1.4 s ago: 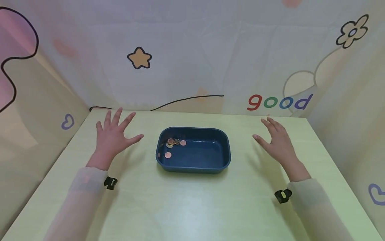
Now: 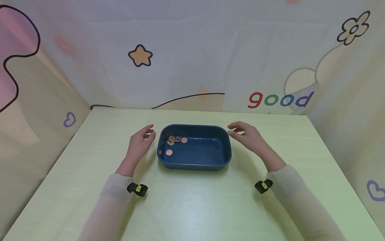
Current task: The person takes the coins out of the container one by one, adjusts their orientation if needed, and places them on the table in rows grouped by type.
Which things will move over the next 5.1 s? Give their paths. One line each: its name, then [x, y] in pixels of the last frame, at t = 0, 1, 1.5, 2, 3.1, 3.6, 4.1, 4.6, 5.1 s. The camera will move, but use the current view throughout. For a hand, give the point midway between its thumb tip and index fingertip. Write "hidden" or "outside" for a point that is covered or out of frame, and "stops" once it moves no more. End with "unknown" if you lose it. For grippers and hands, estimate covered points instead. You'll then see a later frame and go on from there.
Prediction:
copper coin: [184, 141] [184, 141] [184, 141] [184, 141] [182, 146] [182, 149] [179, 148] [183, 140] [202, 133]
left hand: [158, 128] [165, 132] stops
right hand: [228, 129] [205, 127] [195, 132] [189, 135] [185, 144] [186, 145] [184, 143] [188, 137] [205, 131]

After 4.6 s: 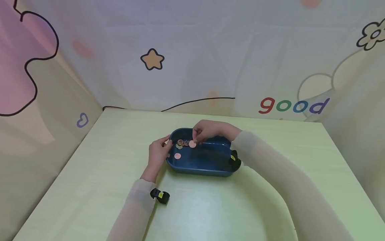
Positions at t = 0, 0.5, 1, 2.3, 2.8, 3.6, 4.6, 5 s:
copper coin: [192, 144] [212, 137] [229, 139] [249, 145] [248, 151] [247, 152] stops
right hand: [197, 140] [215, 135] [231, 137] [249, 143] [247, 148] stops

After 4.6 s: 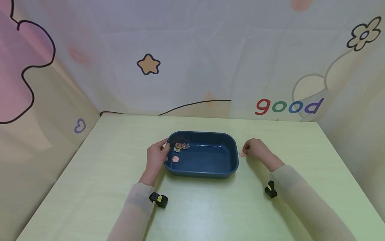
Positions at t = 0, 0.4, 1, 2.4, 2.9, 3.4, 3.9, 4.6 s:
right hand: [243, 150] [244, 148] [242, 131] [190, 144] [182, 151] [179, 155] [179, 156] [183, 150]

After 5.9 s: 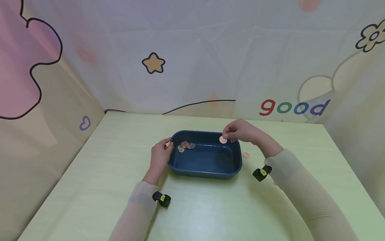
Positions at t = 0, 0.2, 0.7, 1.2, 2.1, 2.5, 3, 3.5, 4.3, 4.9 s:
copper coin: [223, 139] [233, 141] [253, 146] [257, 151] [260, 155] stops
right hand: [224, 137] [233, 138] [252, 142] [256, 147] [259, 152] [258, 153] [258, 153] [258, 153] [259, 147] [250, 128]

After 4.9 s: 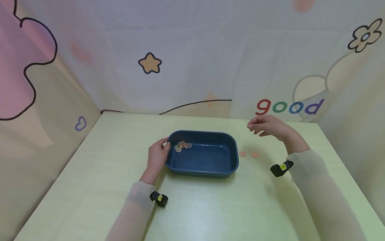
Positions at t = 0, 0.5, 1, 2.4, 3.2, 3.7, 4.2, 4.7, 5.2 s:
silver coin: [189, 145] [189, 145] [189, 145] [191, 152] [192, 155] [192, 156] [192, 146] [205, 137] [224, 139]
right hand: [246, 127] [218, 129] [202, 132] [194, 149] [193, 152] [194, 150] [194, 142] [206, 135] [224, 137]

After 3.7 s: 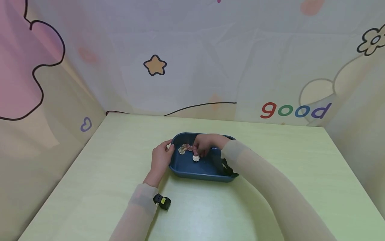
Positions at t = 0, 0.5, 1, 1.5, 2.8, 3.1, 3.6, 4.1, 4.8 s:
silver coin: [196, 158] [196, 148] [209, 140] [229, 142] [250, 168] stops
right hand: [198, 152] [198, 144] [210, 137] [228, 140] [250, 163] stops

